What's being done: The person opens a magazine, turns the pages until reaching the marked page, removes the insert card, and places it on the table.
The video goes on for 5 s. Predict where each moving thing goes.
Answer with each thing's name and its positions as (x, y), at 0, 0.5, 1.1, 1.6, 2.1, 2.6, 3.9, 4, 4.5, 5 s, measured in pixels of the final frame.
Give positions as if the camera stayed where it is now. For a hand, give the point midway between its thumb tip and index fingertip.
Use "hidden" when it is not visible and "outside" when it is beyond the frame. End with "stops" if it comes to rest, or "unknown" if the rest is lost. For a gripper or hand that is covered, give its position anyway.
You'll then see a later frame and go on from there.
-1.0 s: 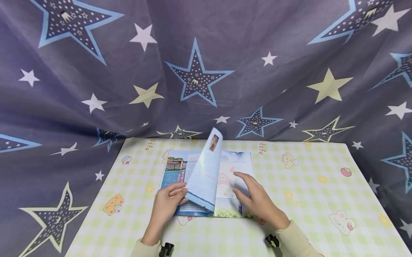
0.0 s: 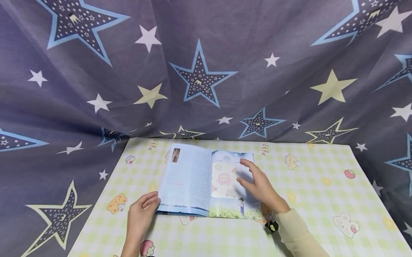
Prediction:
white insert card with pink cartoon: (224, 180) (224, 180) (224, 180) (225, 180) (225, 183) (226, 183) (267, 185) (273, 185) (295, 185) (296, 187)
left hand: (155, 194) (155, 192) (160, 191) (161, 191) (163, 191) (164, 190) (167, 189) stops
right hand: (233, 168) (230, 163) (227, 167) (225, 169) (226, 168) (230, 164) (270, 163) (275, 163) (294, 164) (292, 165)

